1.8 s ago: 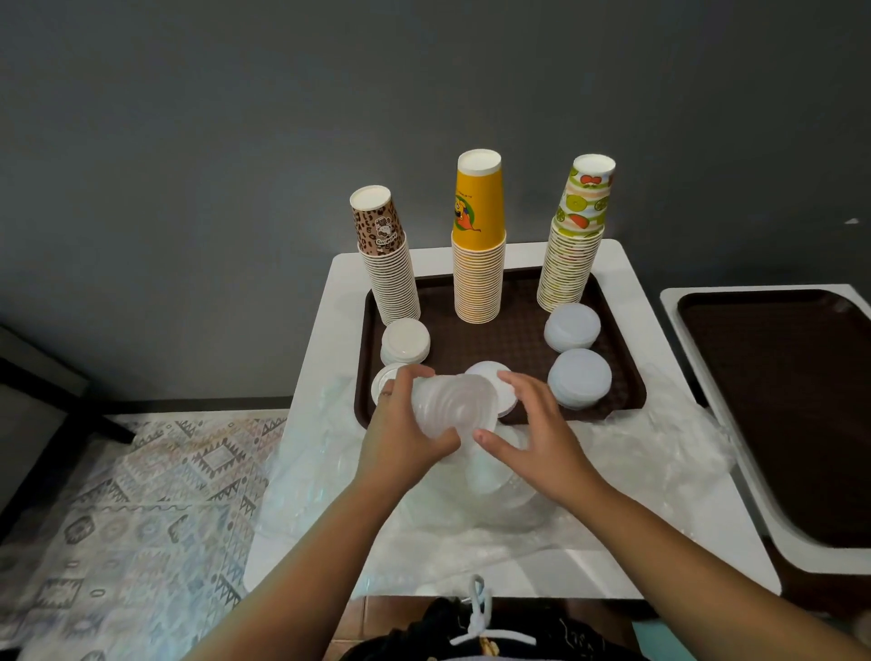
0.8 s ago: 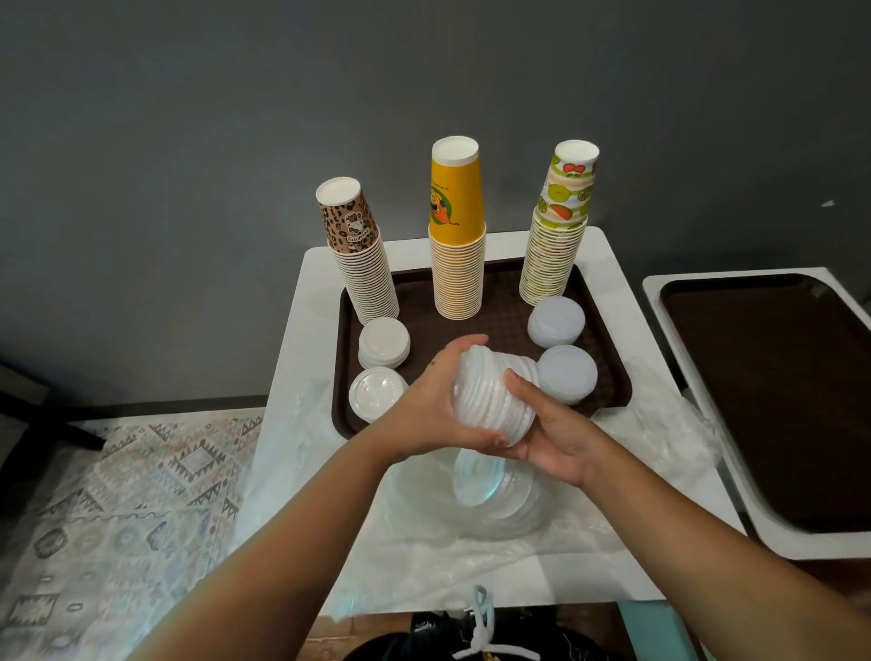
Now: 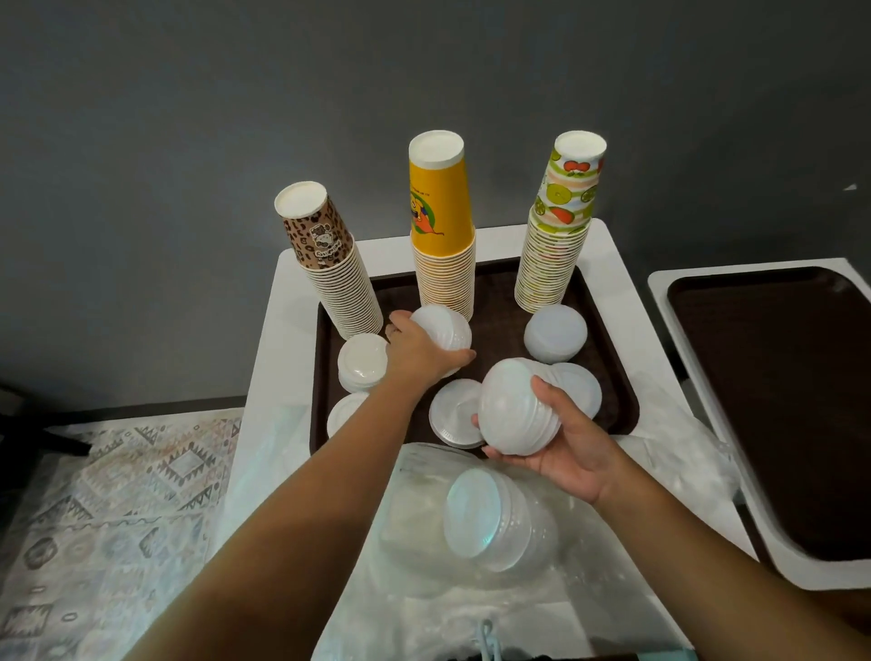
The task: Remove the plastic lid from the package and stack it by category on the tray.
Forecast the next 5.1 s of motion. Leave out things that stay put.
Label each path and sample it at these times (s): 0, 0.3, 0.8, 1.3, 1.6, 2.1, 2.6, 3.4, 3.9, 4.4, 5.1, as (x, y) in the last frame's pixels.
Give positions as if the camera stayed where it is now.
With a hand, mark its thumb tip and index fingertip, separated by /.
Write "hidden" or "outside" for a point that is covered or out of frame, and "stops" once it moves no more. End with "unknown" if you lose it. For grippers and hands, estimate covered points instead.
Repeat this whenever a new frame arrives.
stack of translucent plastic lids: (520, 406) (521, 410) (520, 394) (520, 379) (500, 389) (475, 376) (469, 407) (462, 410) stops
stack of translucent plastic lids: (495, 521) (495, 521) (495, 521) (495, 521) (495, 521) (495, 521) (495, 521) (495, 521) (514, 514) (477, 493) (455, 439)
stack of translucent plastic lids: (442, 333) (449, 336) (460, 338) (463, 343) (457, 340) stops
left hand: (473, 350)/(408, 314) (482, 351)/(415, 319) (483, 356)/(432, 308) (475, 328)/(432, 279) (500, 389)/(506, 340) (474, 373)/(443, 356) (461, 399)/(425, 392) (492, 451)/(456, 410) (540, 520)/(485, 458) (506, 539)/(467, 453) (465, 440)/(425, 370)
right hand: (524, 388)/(489, 382) (531, 393)/(485, 392) (532, 376)/(486, 378) (530, 357)/(490, 362) (517, 362)/(467, 371) (487, 381)/(496, 365) (480, 413)/(489, 409) (493, 427)/(513, 389) (521, 472)/(522, 491) (498, 467)/(484, 474) (423, 512)/(476, 369)

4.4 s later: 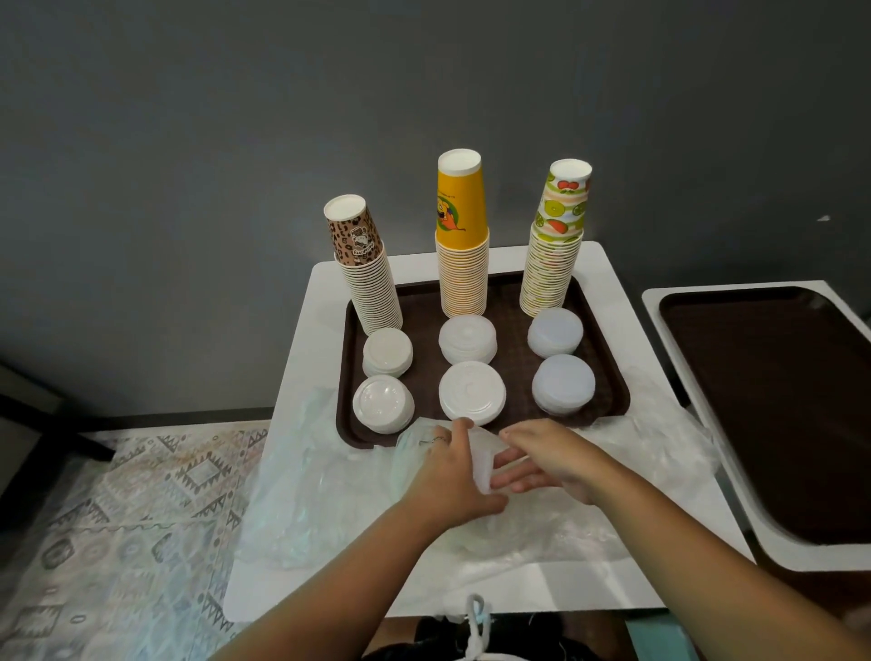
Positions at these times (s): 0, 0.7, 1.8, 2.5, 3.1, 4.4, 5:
stack of translucent plastic lids: (482, 459) (462, 401) (488, 371) (533, 344) (541, 339) (471, 371) (470, 369)
left hand: (507, 495)/(474, 423) (471, 397)/(439, 342) (499, 391)/(474, 326) (488, 332)/(435, 292) (501, 342)/(448, 293) (458, 364)/(438, 361) (454, 367)/(444, 364)
right hand: (500, 431)/(488, 440) (435, 451)/(482, 341) (499, 353)/(464, 360) (539, 339)/(506, 354) (544, 338)/(506, 361) (491, 382)/(496, 365) (493, 381)/(487, 372)

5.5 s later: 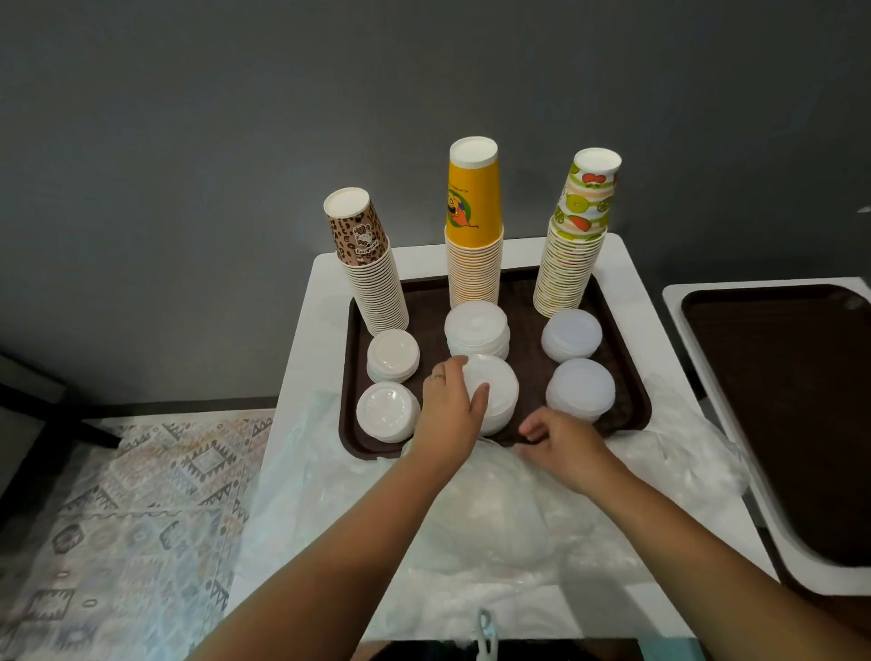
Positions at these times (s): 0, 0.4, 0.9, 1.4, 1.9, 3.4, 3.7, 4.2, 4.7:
stack of translucent plastic lids: (490, 391) (485, 411) (485, 411) (485, 411) (485, 411) (485, 411) (485, 411) (487, 392) (485, 384)
clear plastic bag: (487, 511) (487, 511) (488, 468) (476, 460) (473, 453) (500, 511) (503, 504) (514, 520) (514, 520)
left hand: (481, 379)/(462, 351) (499, 413)/(486, 404) (493, 387)/(520, 412) (457, 409)/(475, 410) (440, 425)/(387, 351) (440, 519)/(441, 471) (435, 493)/(433, 473) (474, 373)/(441, 358) (462, 389)/(444, 365)
right hand: (511, 447)/(519, 428) (511, 471)/(513, 463) (467, 433)/(472, 422) (499, 428)/(504, 429) (541, 414)/(537, 420) (546, 502)/(559, 465) (555, 467)/(556, 447) (517, 416)/(516, 333) (494, 399)/(499, 325)

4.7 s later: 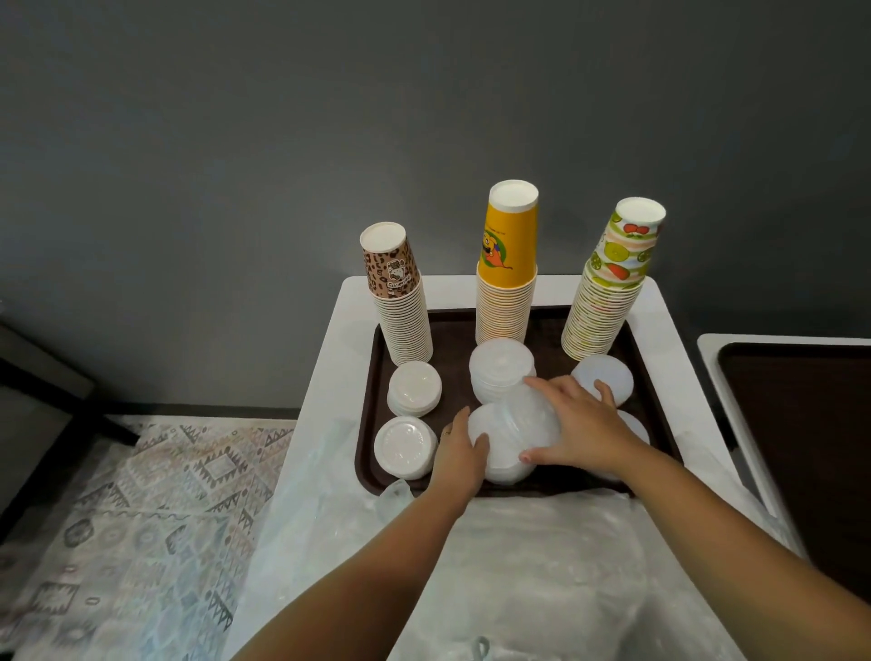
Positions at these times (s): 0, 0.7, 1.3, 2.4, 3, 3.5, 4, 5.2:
stack of leopard-print paper cups: (396, 293) (396, 293) (396, 293) (396, 299) (399, 289) (364, 286) (358, 300) (482, 254)
stack of yellow paper cups: (506, 267) (506, 267) (506, 267) (508, 264) (501, 267) (448, 270) (416, 272) (407, 269)
left hand: (484, 431)/(465, 402) (478, 409)/(486, 413) (433, 361)/(405, 335) (435, 346)/(398, 321) (430, 339)/(395, 309) (395, 340)/(356, 307) (388, 357)/(349, 323) (508, 332)/(471, 281)
right hand: (516, 446)/(525, 367) (493, 471)/(513, 382) (489, 423)/(520, 365) (490, 312)/(524, 278) (478, 318)/(509, 285) (427, 320)/(459, 286) (402, 322)/(437, 293) (596, 316)/(644, 300)

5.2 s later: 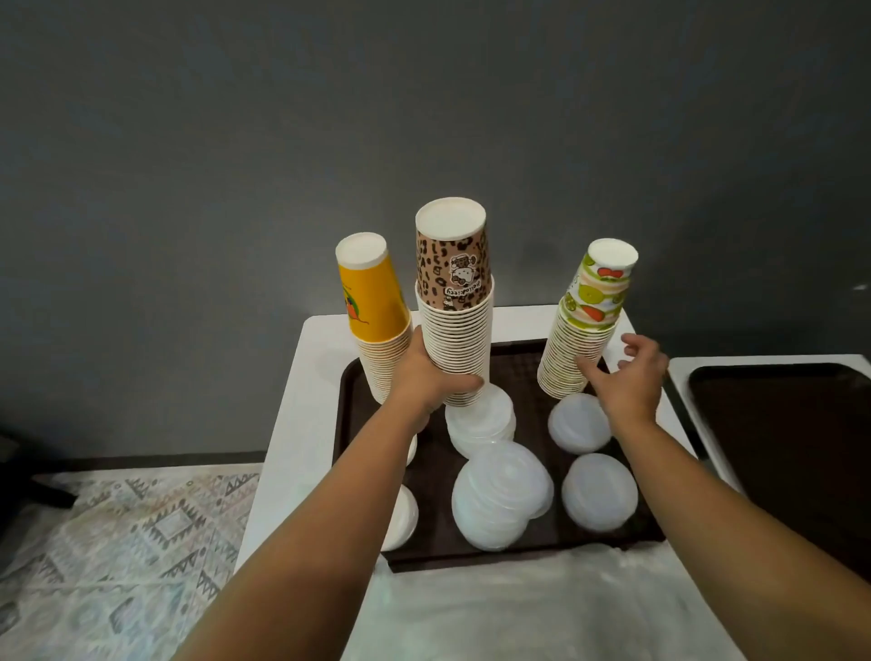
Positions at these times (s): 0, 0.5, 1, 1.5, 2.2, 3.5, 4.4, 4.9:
stack of leopard-print paper cups: (455, 300) (446, 298) (421, 309) (454, 309) (570, 292) (588, 310) stops
stack of fruit-print paper cups: (587, 320) (562, 317) (489, 311) stops
left hand: (487, 383)/(444, 327) (481, 379)/(436, 324) (454, 391)/(413, 337) (481, 400)/(445, 338) (587, 364)/(548, 314) (564, 367)/(556, 347) (481, 474)/(449, 465) (504, 479)/(473, 486)
right hand: (575, 356)/(620, 338) (535, 350)/(575, 324) (471, 350)/(510, 321) (492, 350)/(532, 322) (610, 322)/(582, 323) (588, 366)/(595, 350) (497, 483)/(517, 449) (496, 485)/(517, 463)

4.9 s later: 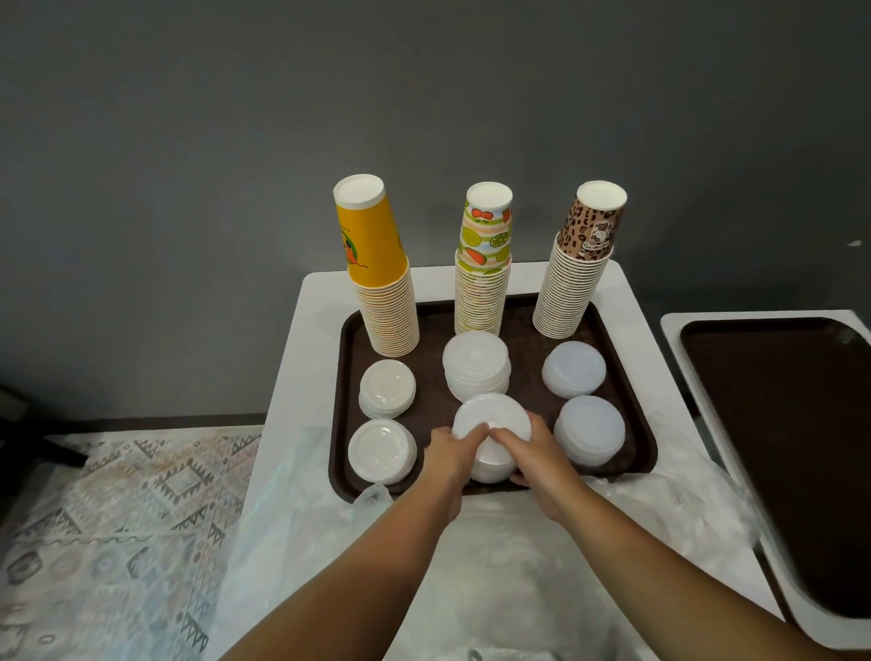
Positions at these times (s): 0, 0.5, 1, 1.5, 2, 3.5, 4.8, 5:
stack of translucent plastic lids: (491, 433) (445, 412) (332, 408) (331, 423) (336, 419) (382, 441) (367, 434) (367, 434)
stack of small white lids: (381, 451) (381, 451) (376, 453) (383, 452) (393, 455) (490, 444) (497, 449) (497, 449)
left hand: (496, 416)/(467, 428) (441, 402)/(422, 401) (317, 399)/(311, 405) (315, 415)/(313, 422) (320, 409)/(315, 417) (376, 431)/(358, 434) (461, 339)/(420, 341) (467, 342)/(431, 354)
right hand: (489, 423)/(509, 405) (446, 398)/(463, 379) (371, 441)/(405, 410) (374, 458)/(401, 424) (390, 452)/(417, 437) (475, 478)/(488, 415) (495, 345)/(521, 350) (486, 348)/(506, 348)

